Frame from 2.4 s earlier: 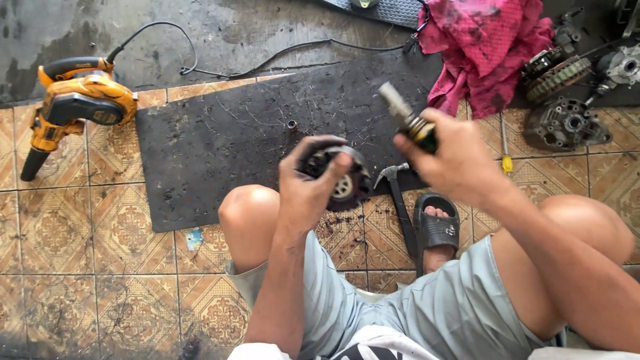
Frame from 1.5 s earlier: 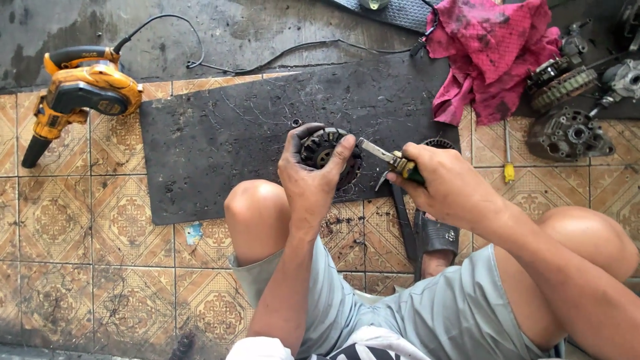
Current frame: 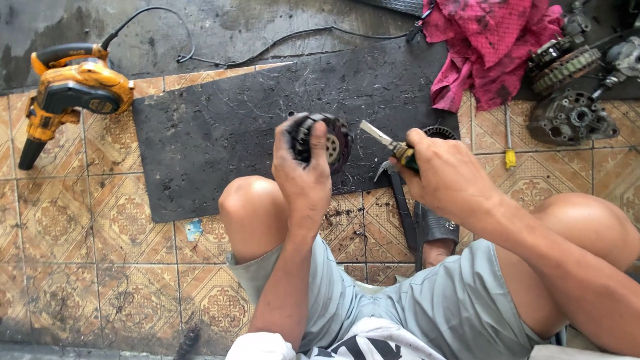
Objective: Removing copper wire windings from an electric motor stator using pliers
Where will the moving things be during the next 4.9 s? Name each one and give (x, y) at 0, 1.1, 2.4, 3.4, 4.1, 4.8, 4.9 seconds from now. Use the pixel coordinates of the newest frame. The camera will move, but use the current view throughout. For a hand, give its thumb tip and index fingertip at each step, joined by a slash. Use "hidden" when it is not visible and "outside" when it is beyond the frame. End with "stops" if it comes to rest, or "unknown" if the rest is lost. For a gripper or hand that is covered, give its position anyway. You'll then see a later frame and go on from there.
round motor stator with copper windings: (324, 143) (346, 154) (348, 183) (325, 164) (347, 177) (312, 158) (317, 162)
pliers with yellow and black handles: (398, 149) (438, 140) (582, 72) (417, 156) (407, 158) (523, 90) (499, 101)
left hand: (321, 123)/(306, 117) (341, 129)/(335, 123) (382, 173)/(356, 170) (334, 135)/(327, 137) (363, 144)/(352, 147) (309, 128)/(303, 127) (317, 130)/(308, 129)
right hand: (400, 168)/(410, 153) (420, 152)/(437, 138) (631, 8)/(602, 16) (413, 179)/(431, 169) (399, 180)/(414, 168) (494, 100)/(500, 96) (473, 118)/(477, 107)

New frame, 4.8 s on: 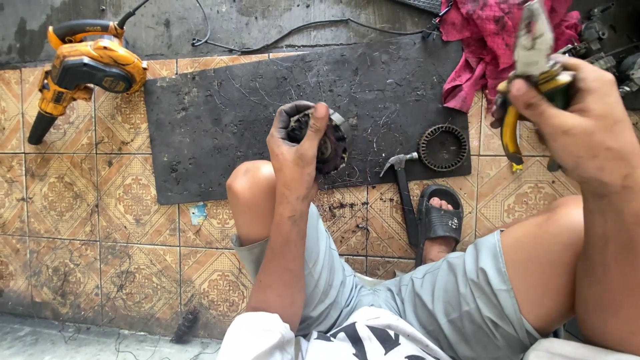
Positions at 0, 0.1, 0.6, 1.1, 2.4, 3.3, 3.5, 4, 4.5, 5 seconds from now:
round motor stator with copper windings: (322, 140) (326, 144) (324, 149) (317, 133) (354, 124) (327, 113) (334, 112) (330, 120) (339, 117) (359, 125)
pliers with yellow and black handles: (533, 82) (509, 92) (427, 159) (464, 151) (401, 183) (400, 182) (393, 182) (397, 184) (426, 137) (427, 109)
left hand: (321, 109)/(314, 110) (329, 111)/(319, 112) (338, 112)/(319, 109) (312, 112)/(309, 104) (367, 126)/(343, 108) (318, 107)/(322, 102) (321, 101)/(323, 106) (311, 94)/(319, 100) (342, 113)/(317, 95) (378, 133)/(352, 109)
right hand: (504, 90)/(510, 87) (482, 108)/(486, 98) (434, 180)/(436, 171) (484, 169)/(485, 166) (411, 194)/(403, 193) (402, 192)/(402, 193) (403, 192)/(405, 193) (408, 197)/(412, 195) (432, 158)/(439, 143) (397, 139)/(416, 115)

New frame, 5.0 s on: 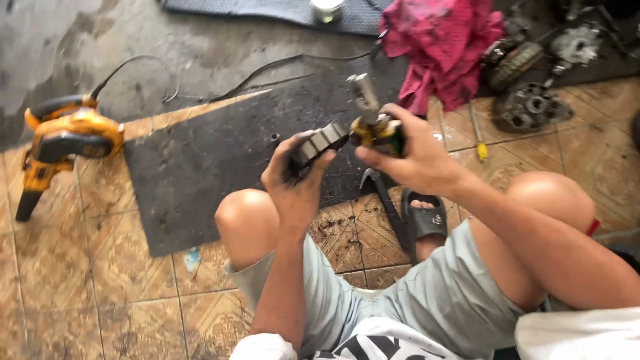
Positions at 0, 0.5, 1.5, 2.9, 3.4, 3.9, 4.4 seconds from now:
round motor stator with copper windings: (318, 149) (312, 150) (309, 181) (302, 147) (299, 146) (298, 155) (298, 155)
pliers with yellow and black handles: (373, 124) (381, 130) (383, 154) (385, 164) (383, 170) (380, 175) (381, 175)
left hand: (336, 153)/(309, 136) (301, 135)/(296, 134) (298, 143)/(303, 143) (293, 135)/(294, 137) (287, 134)/(285, 137) (276, 134)/(285, 137) (280, 137)/(285, 138)
right hand: (353, 155)/(365, 131) (377, 152)/(389, 141) (396, 173)/(393, 153) (399, 179)/(403, 165) (400, 184)/(401, 170) stops

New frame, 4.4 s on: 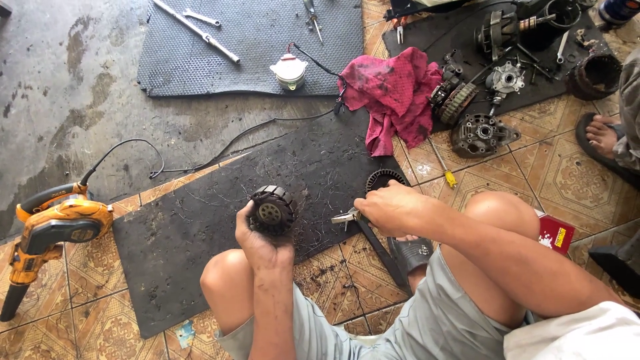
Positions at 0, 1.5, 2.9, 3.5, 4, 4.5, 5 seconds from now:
pliers with yellow and black handles: (355, 216) (353, 220) (354, 221) (353, 222) (353, 222) (354, 223) (349, 182)
left hand: (252, 197)/(258, 196) (256, 204)/(258, 199) (255, 210)/(260, 199) (254, 203)/(258, 197) (256, 206)/(261, 197) (258, 208)/(261, 199) (257, 200)/(249, 195)
right hand: (373, 226)/(372, 212) (374, 231)/(371, 217) (383, 220)/(372, 220) (381, 223)/(373, 220) (381, 223)/(374, 221) (380, 224)/(373, 220) (351, 201)/(364, 190)

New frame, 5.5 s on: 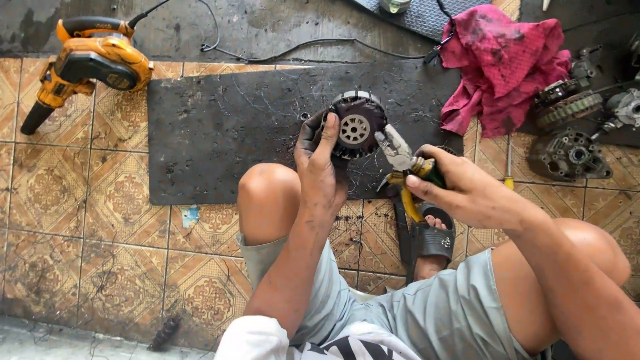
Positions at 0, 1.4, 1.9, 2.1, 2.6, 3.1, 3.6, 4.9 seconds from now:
round motor stator with copper windings: (354, 126) (350, 138) (367, 136) (367, 134) (318, 151) (310, 168) (338, 162) (356, 135)
pliers with yellow and black handles: (410, 168) (421, 157) (454, 132) (454, 139) (447, 154) (460, 149) (431, 168) (443, 156)
left hand: (331, 120)/(329, 115) (344, 125)/(330, 113) (381, 147)/(348, 116) (368, 144)/(341, 106) (276, 131)/(334, 119) (275, 141)/(338, 142) (311, 136)/(362, 126) (318, 117)/(350, 123)
right hand: (407, 182)/(415, 180) (412, 176)/(431, 160) (436, 150)/(462, 142) (441, 159)/(460, 146) (430, 175)/(451, 143) (436, 165)/(459, 135) (416, 182)/(439, 153) (423, 173)/(450, 146)

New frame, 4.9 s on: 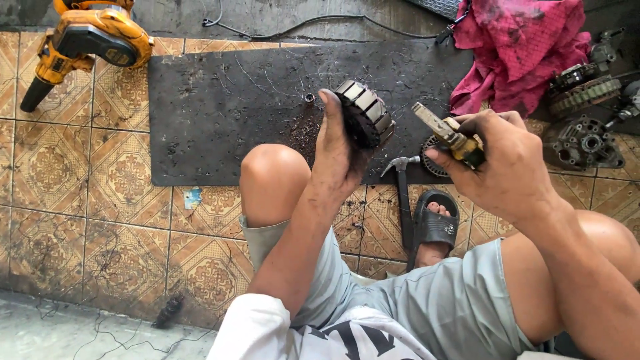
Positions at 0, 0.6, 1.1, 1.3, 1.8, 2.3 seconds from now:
round motor stator with copper windings: (362, 115) (411, 110) (398, 116) (384, 118) (393, 138) (399, 147)
pliers with yellow and black handles: (452, 139) (481, 111) (466, 118) (442, 133) (474, 124) (479, 159)
left hand: (323, 94)/(356, 102) (383, 121)/(371, 109) (388, 124)/(368, 101) (376, 109)/(362, 94) (417, 147)/(383, 104) (411, 178)/(409, 165)
right hand: (430, 156)/(460, 129) (435, 132)/(465, 101) (428, 139)/(458, 109) (408, 147)/(435, 130) (433, 134)/(459, 113) (428, 165)/(476, 141)

